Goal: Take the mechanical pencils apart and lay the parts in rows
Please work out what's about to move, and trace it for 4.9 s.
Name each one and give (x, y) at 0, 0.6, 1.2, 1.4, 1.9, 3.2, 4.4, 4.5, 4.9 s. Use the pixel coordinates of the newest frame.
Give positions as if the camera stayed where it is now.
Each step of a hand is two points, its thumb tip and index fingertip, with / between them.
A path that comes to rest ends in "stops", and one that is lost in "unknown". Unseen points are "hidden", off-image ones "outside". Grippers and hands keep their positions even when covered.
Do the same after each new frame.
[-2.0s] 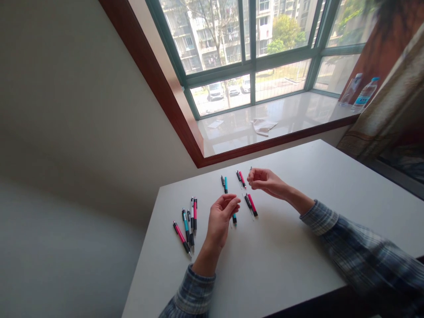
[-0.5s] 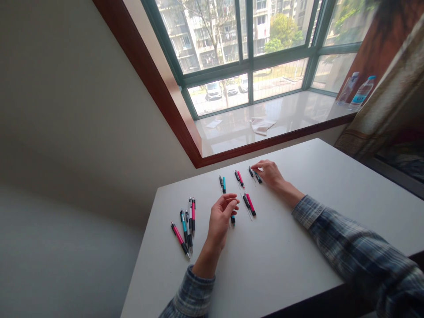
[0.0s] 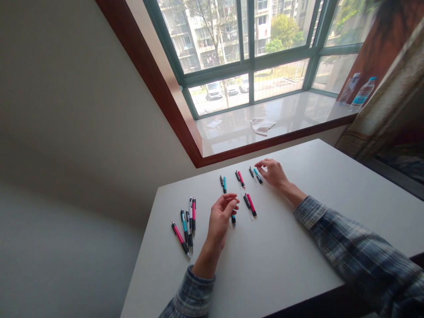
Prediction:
teal mechanical pencil (barrel): (185, 228) (185, 228) (185, 228) (185, 228) (185, 228) (185, 228) (185, 228) (182, 224) (179, 217)
black pencil grip section: (187, 239) (187, 239) (187, 239) (187, 239) (187, 239) (187, 239) (187, 239) (183, 235) (183, 227)
left hand: (238, 200)/(237, 197) (237, 199)/(237, 197) (237, 199)/(237, 197) (237, 199)/(237, 197) (237, 199)/(236, 196) (186, 226)/(185, 221) (186, 206)/(187, 206) (186, 205)/(185, 207) (178, 205)/(177, 208)

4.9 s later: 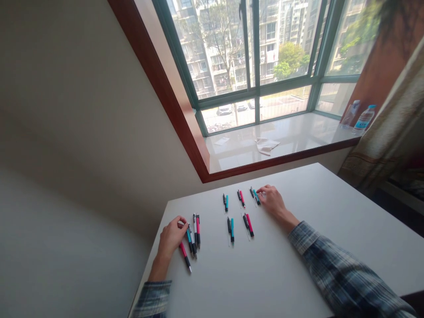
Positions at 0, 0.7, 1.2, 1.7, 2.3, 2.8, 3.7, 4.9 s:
teal mechanical pencil (barrel): (189, 238) (209, 149) (211, 140) (190, 152) (190, 159) (197, 160) (202, 161) (210, 161)
black pencil grip section: (192, 248) (214, 143) (214, 131) (189, 148) (189, 159) (193, 159) (200, 160) (207, 158)
silver cone pencil tip: (195, 257) (242, 154) (239, 129) (202, 153) (200, 168) (204, 167) (209, 166) (210, 166)
left hand: (187, 224)/(186, 226) (213, 165)/(212, 166) (227, 168)/(225, 172) (203, 162)/(217, 157) (193, 163)/(206, 164) (203, 165)/(211, 163) (209, 165)/(210, 168) (212, 167)/(214, 164)
right hand: (260, 194)/(257, 193) (251, 185)/(249, 183) (227, 155)/(220, 156) (217, 164)/(215, 176) (215, 175)/(215, 189) (222, 169)/(218, 183) (220, 177)/(222, 177) (218, 171)/(224, 173)

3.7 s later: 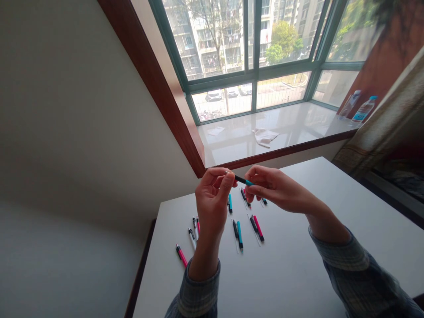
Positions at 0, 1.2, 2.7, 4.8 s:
teal mechanical pencil (barrel): (250, 184) (259, 179) (273, 208) (274, 210)
black pencil grip section: (241, 180) (250, 172) (267, 206) (266, 206)
left hand: (233, 175)/(231, 177) (235, 176)/(235, 170) (238, 188)/(244, 191) unknown
right hand: (247, 190)/(247, 188) (244, 183)/(248, 182) (270, 208)/(268, 210) (269, 210)/(263, 209)

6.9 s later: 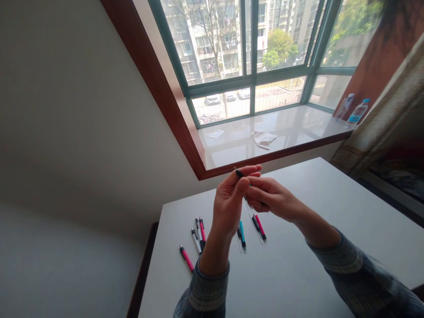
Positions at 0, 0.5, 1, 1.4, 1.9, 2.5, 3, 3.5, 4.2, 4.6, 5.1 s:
teal mechanical pencil (barrel): (246, 188) (248, 190) (252, 190) (255, 188) (251, 185) (254, 194) (252, 188) (245, 186) (250, 192) (262, 184) (273, 187)
black pencil grip section: (240, 175) (239, 177) (241, 179) (245, 174) (241, 177) (240, 177) (243, 173) (231, 175) (226, 172) (238, 181) (253, 185)
thin white inner tube: hidden hidden hidden hidden hidden hidden hidden hidden (238, 181) (257, 171) (266, 176)
left hand: (248, 178)/(257, 174) (247, 179)/(244, 172) (245, 176)/(240, 175) (244, 178)/(245, 170) (243, 175)/(239, 175) (243, 177)/(240, 177) (244, 175)/(243, 169) (232, 174)/(228, 175) (224, 171)/(222, 169) (239, 178)/(236, 176) (248, 185)/(246, 174)
right hand: (248, 189)/(243, 195) (248, 188)/(246, 193) (247, 186)/(244, 194) (250, 182)/(245, 191) (243, 187)/(241, 190) (247, 183)/(245, 198) (247, 183)/(243, 191) (241, 188)/(236, 190) (235, 198)/(234, 197) (243, 186)/(243, 186) (255, 193)/(252, 184)

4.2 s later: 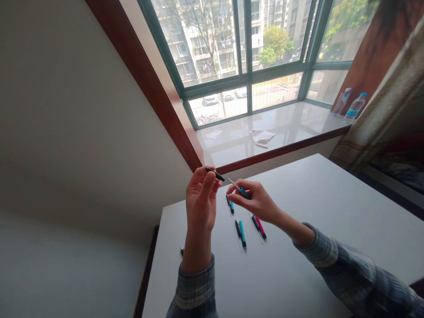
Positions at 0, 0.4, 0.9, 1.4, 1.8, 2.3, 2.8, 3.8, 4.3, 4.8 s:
teal mechanical pencil (barrel): (244, 193) (255, 184) (266, 187) (284, 214) (280, 214) (278, 214) (286, 212) (289, 213) (288, 215) (285, 229)
black pencil grip section: (216, 175) (229, 182) (246, 186) (273, 211) (273, 214) stops
thin white inner tube: (232, 182) (249, 172) (258, 177) (276, 207) (277, 205) (277, 203) (277, 200) (259, 191) (271, 211) (276, 230)
left hand: (215, 173)/(214, 171) (231, 180)/(229, 178) (240, 186)/(239, 175) (256, 189)/(256, 183) (256, 188)/(256, 185) (254, 188)/(254, 185) (256, 191)/(256, 191) (253, 182)/(252, 184) stops
right hand: (228, 199)/(229, 198) (236, 187)/(237, 187) (248, 193)/(246, 185) (275, 213)/(276, 212) (274, 216)/(275, 218) (273, 215)/(273, 217) (272, 210)/(275, 212) (274, 208)/(272, 207) (273, 215)/(274, 218) (279, 231)/(282, 236)

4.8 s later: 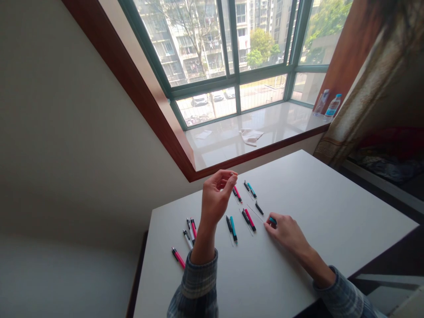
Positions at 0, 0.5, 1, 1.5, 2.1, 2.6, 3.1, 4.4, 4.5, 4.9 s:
teal mechanical pencil (barrel): (272, 221) (273, 222) (272, 222) (280, 213) (272, 206) (271, 200) (276, 217) (257, 199) (257, 195) (261, 177)
left hand: (238, 176)/(238, 177) (239, 177)/(240, 178) (243, 179)/(243, 180) (252, 188)/(253, 191) (258, 197)/(260, 201) (256, 195)/(260, 197) (250, 195)/(250, 192) (258, 196)/(258, 194) (255, 193)/(255, 192) (252, 185)/(250, 183)
right hand: (267, 223)/(269, 228) (268, 224)/(271, 230) (267, 223)/(270, 229) (266, 212)/(267, 214) (256, 203)/(257, 202) (256, 197)/(257, 198) (271, 220)/(269, 222) (260, 200)/(251, 191) (262, 196)/(256, 187) (266, 177)/(265, 169)

